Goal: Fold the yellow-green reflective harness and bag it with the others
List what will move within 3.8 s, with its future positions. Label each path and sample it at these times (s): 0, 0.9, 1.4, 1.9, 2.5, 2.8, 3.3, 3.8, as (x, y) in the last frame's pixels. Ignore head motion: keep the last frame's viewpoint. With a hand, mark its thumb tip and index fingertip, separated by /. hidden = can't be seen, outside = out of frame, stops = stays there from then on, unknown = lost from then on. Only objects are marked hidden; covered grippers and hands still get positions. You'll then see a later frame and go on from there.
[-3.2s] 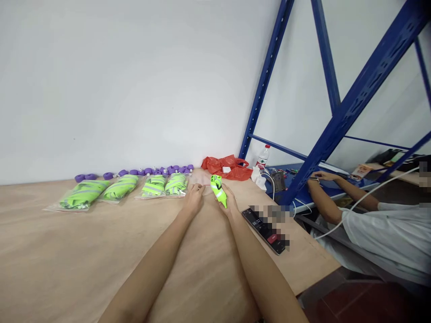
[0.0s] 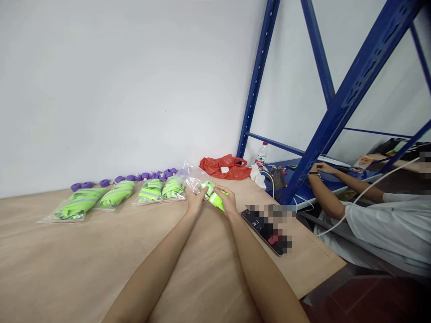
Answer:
yellow-green reflective harness: (213, 196) (211, 191) (200, 186) (199, 183) (200, 184) (204, 184) (207, 186) (207, 187)
clear plastic zip bag: (196, 180) (200, 184) (189, 183) (197, 183) (200, 184) (204, 185) (207, 187) (207, 188)
right hand: (214, 189)/(215, 187) (216, 186)/(222, 183) (207, 194)/(208, 181) (207, 195)/(207, 186) (218, 185)/(219, 184) (217, 186)/(217, 189) (218, 188)/(220, 188) (216, 188)/(220, 187)

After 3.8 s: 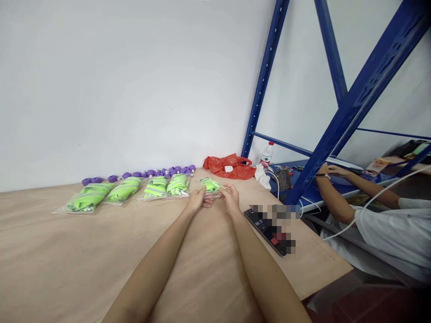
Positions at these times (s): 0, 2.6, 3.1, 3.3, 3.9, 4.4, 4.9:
left hand: (208, 184)/(211, 195) (210, 192)/(208, 195) stops

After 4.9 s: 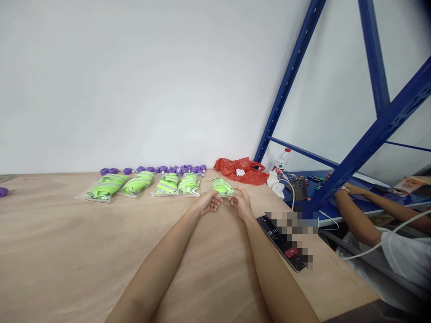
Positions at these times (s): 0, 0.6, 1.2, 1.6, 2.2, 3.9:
yellow-green reflective harness: (223, 188) (222, 187) (221, 187) (221, 187) (219, 185) (228, 216)
clear plastic zip bag: (223, 188) (222, 188) (221, 188) (221, 188) (219, 186) (228, 215)

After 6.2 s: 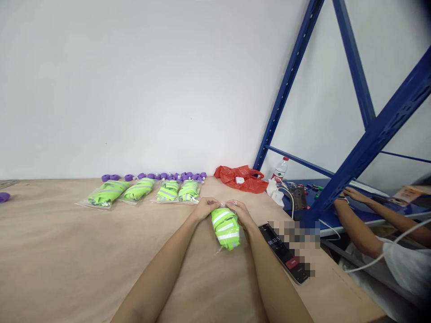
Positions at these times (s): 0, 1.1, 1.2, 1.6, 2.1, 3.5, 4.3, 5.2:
left hand: (222, 204)/(221, 206) (222, 204)/(221, 207) (223, 204)/(221, 207) (223, 205)/(221, 207) (222, 204)/(220, 207) (217, 197)/(215, 203) (219, 200)/(218, 208) (222, 203)/(219, 206)
right hand: (226, 203)/(226, 204) (226, 204)/(226, 207) (226, 205)/(227, 207) (224, 204)/(225, 207) (227, 202)/(229, 206) (234, 197)/(232, 199) (232, 196)/(229, 201) (231, 198)/(230, 196)

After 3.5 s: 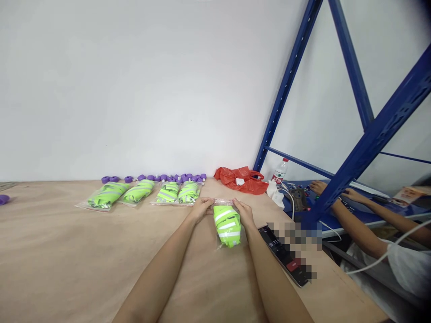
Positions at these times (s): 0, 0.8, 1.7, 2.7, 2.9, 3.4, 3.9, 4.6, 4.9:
left hand: (217, 198)/(215, 205) (219, 202)/(218, 210) (222, 205)/(219, 207) stops
right hand: (234, 198)/(232, 201) (232, 198)/(229, 202) (231, 199)/(230, 197) (226, 203)/(224, 206) (227, 202)/(225, 204) (227, 203)/(225, 204) (226, 202)/(225, 205) (225, 206)/(225, 208) (225, 205)/(225, 208)

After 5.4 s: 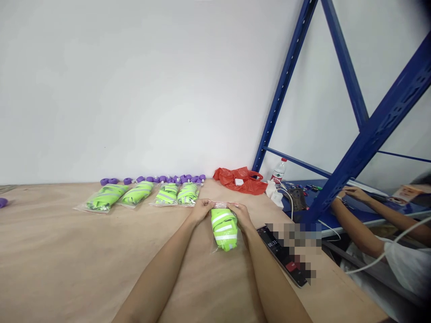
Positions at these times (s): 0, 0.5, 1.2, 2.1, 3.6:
yellow-green reflective harness: (225, 229) (224, 231) (223, 232) (224, 228) (226, 194)
clear plastic zip bag: (225, 227) (225, 230) (224, 231) (224, 226) (225, 194)
left hand: (218, 202)/(214, 208) (222, 207)/(219, 209) (222, 208)/(219, 209) (215, 201)/(210, 205) (185, 234)/(188, 234)
right hand: (227, 203)/(226, 207) (223, 206)/(222, 208) (221, 208)/(222, 209) (229, 200)/(229, 206) (228, 187)/(228, 186)

